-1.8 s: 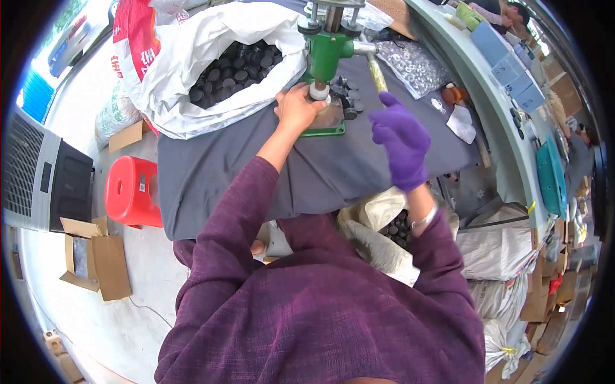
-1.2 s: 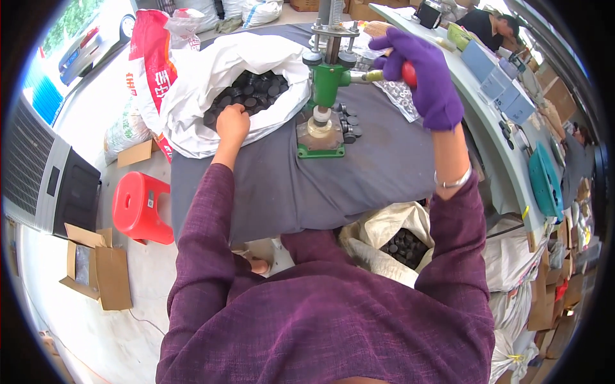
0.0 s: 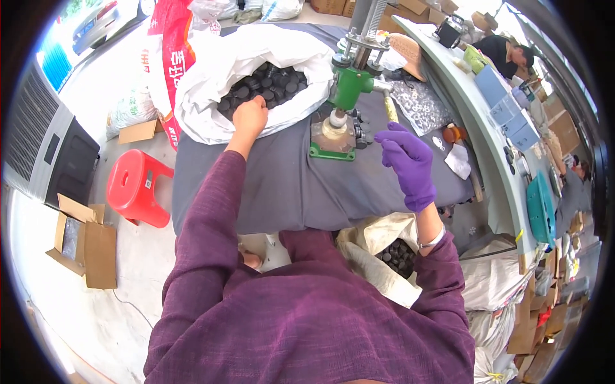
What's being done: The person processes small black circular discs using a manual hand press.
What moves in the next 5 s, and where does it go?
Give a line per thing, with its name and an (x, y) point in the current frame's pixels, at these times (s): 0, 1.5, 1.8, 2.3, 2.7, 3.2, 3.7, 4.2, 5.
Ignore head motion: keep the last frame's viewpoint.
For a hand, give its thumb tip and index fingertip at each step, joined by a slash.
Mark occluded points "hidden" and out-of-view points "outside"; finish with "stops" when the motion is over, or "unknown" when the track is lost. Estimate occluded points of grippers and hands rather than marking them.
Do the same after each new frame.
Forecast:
press lever with red ball knob: (391, 109) (405, 86) (394, 99) (392, 95) (403, 83) (406, 84) (401, 84) (402, 94) (407, 84)
left hand: (262, 109)/(260, 107) (332, 133)/(321, 106) (332, 130)/(315, 102) (241, 107)/(240, 102) (257, 105)/(251, 101) (317, 116)/(315, 119) (321, 123)/(311, 115) (334, 130)/(321, 102) (232, 111)/(233, 108)
right hand: (386, 142)/(379, 136) (427, 58)/(410, 44) (403, 113)/(391, 112) (410, 102)/(396, 96) (429, 47)/(409, 43) (436, 50)/(411, 46) (429, 40)/(408, 46) (431, 71)/(408, 70) (421, 69)/(411, 61)

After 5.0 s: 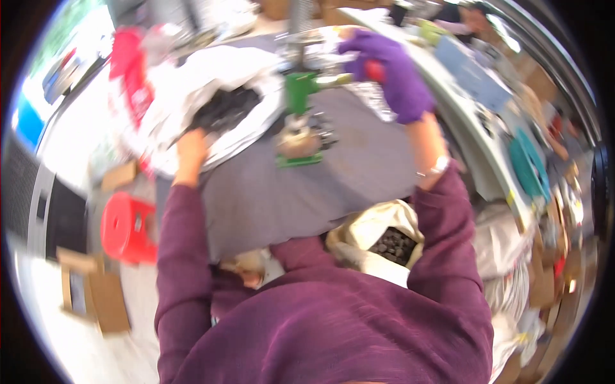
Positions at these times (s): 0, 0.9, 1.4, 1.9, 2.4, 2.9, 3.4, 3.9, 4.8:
press lever with red ball knob: (348, 78) (343, 70) (345, 72) (347, 71) (348, 70) (344, 73) (337, 91) (333, 93) (345, 72)
small black disc: hidden hidden hidden hidden (204, 133) (282, 135) (285, 135) hidden hidden
left hand: (199, 142)/(199, 139) (197, 148)/(192, 141) (201, 145)/(203, 141) (204, 145)/(205, 143) (210, 136)/(199, 124) (286, 143)/(277, 132) (299, 140)/(286, 126) (190, 153)/(191, 151) (281, 144)/(272, 131)
right hand: (358, 59)/(346, 54) (331, 17)/(322, 37) (333, 16)/(321, 36) (334, 17)/(322, 36) (344, 34)/(329, 35) (359, 12)/(336, 26) (355, 91)/(342, 90) (334, 92)/(324, 95) (354, 18)/(335, 32)

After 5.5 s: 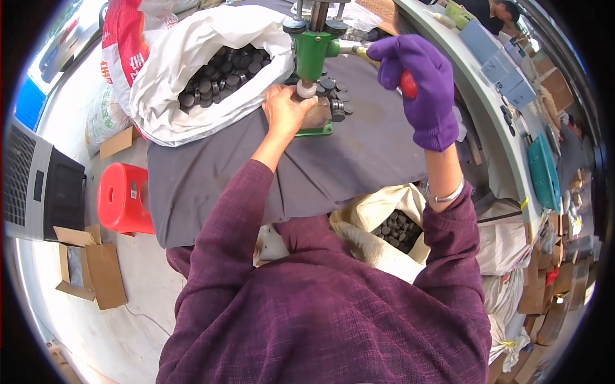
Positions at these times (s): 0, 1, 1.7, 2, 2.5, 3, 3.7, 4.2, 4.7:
press lever with red ball knob: (372, 59) (373, 39) (373, 42) (373, 43) (365, 78) (365, 35) (370, 40) (373, 41) (366, 58)
small black disc: hidden hidden hidden hidden hidden hidden (213, 89) (293, 99) (297, 95)
left hand: (315, 101)/(298, 91) (218, 88)/(218, 87) (296, 110)/(293, 95) (303, 106)/(289, 84) (306, 103)/(283, 73) (198, 97)/(196, 90) (217, 97)/(211, 76) (297, 108)/(281, 75) (310, 100)/(281, 74)
right hand: (407, 46)/(378, 51) outside outside outside (362, 123)/(357, 121) (373, 29)/(361, 23) (368, 14)/(355, 3) outside/(371, 4) (388, 65)/(370, 72)

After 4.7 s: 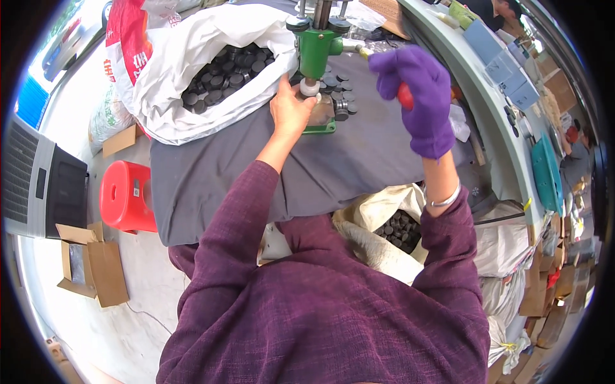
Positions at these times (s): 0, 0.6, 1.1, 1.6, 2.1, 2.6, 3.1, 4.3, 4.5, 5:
press lever with red ball knob: (372, 59) (376, 55) (380, 39) (382, 40) (367, 72) (371, 49) (379, 29) (377, 38) (375, 48) (369, 75)
small black disc: hidden hidden (243, 86) (304, 96) hidden hidden hidden hidden hidden hidden
small black disc: hidden hidden hidden hidden hidden (216, 84) hidden (301, 95) (302, 94) hidden
left hand: (315, 101)/(287, 74) (202, 105)/(200, 104) (249, 95)/(245, 78) (311, 105)/(297, 78) (311, 102)/(287, 73) (217, 94)/(220, 85) (215, 97)/(212, 91) (316, 102)/(288, 71) (315, 100)/(289, 67) (313, 111)/(301, 83)
right hand: (394, 67)/(377, 73) (400, 39)/(379, 38) outside/(383, 2) outside/(384, 3) (374, 107)/(363, 106) (381, 27)/(370, 29) outside outside (401, 14)/(379, 9) (355, 118)/(353, 108)

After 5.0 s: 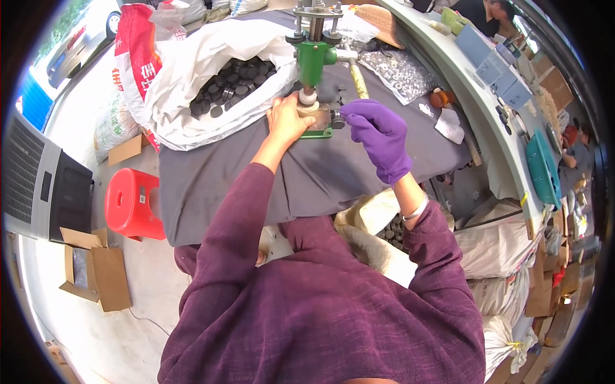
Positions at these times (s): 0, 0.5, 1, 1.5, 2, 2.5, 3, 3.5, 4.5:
press lever with red ball knob: (359, 83) (384, 84) (381, 73) (386, 66) (387, 67) (388, 68) (380, 67) (384, 65) (381, 71)
left hand: (312, 120)/(300, 95) (321, 137)/(307, 112) (313, 132)/(309, 104) (281, 54)/(262, 60) (265, 44)/(256, 39) (263, 68)/(269, 65) (283, 67)/(284, 52) (268, 88)/(259, 88) (253, 123)/(246, 121)
right hand: (348, 122)/(346, 113) (411, 66)/(388, 56) (411, 37)/(385, 32) (410, 31)/(384, 28) (405, 34)/(387, 38) (406, 38)/(384, 37) (408, 44)/(391, 49) (414, 31)/(394, 32) (415, 27)/(390, 24)

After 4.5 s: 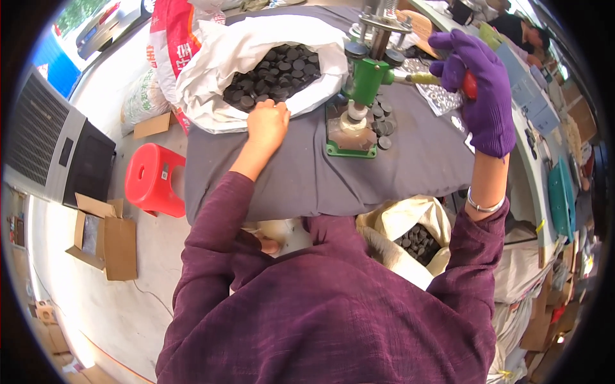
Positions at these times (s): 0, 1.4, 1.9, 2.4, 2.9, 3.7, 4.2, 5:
press lever with red ball knob: (427, 79) (418, 112) (424, 89) (427, 79) (430, 82) (434, 83) (420, 110) (432, 77)
small black disc: hidden hidden hidden hidden (292, 134) (349, 120) hidden hidden
left hand: (289, 113)/(282, 110) (360, 127)/(338, 96) (251, 92)/(252, 88) (281, 91)/(278, 88) (291, 131)/(291, 121) (353, 125)/(341, 93) (351, 124)/(337, 94) (276, 98)/(265, 91)
right hand: (463, 41)/(439, 33) (415, 155)/(410, 149) (460, 78)/(436, 69) (467, 46)/(443, 36) (467, 39)/(444, 42) (474, 46)/(446, 45) (418, 158)/(413, 155) (478, 41)/(451, 26)

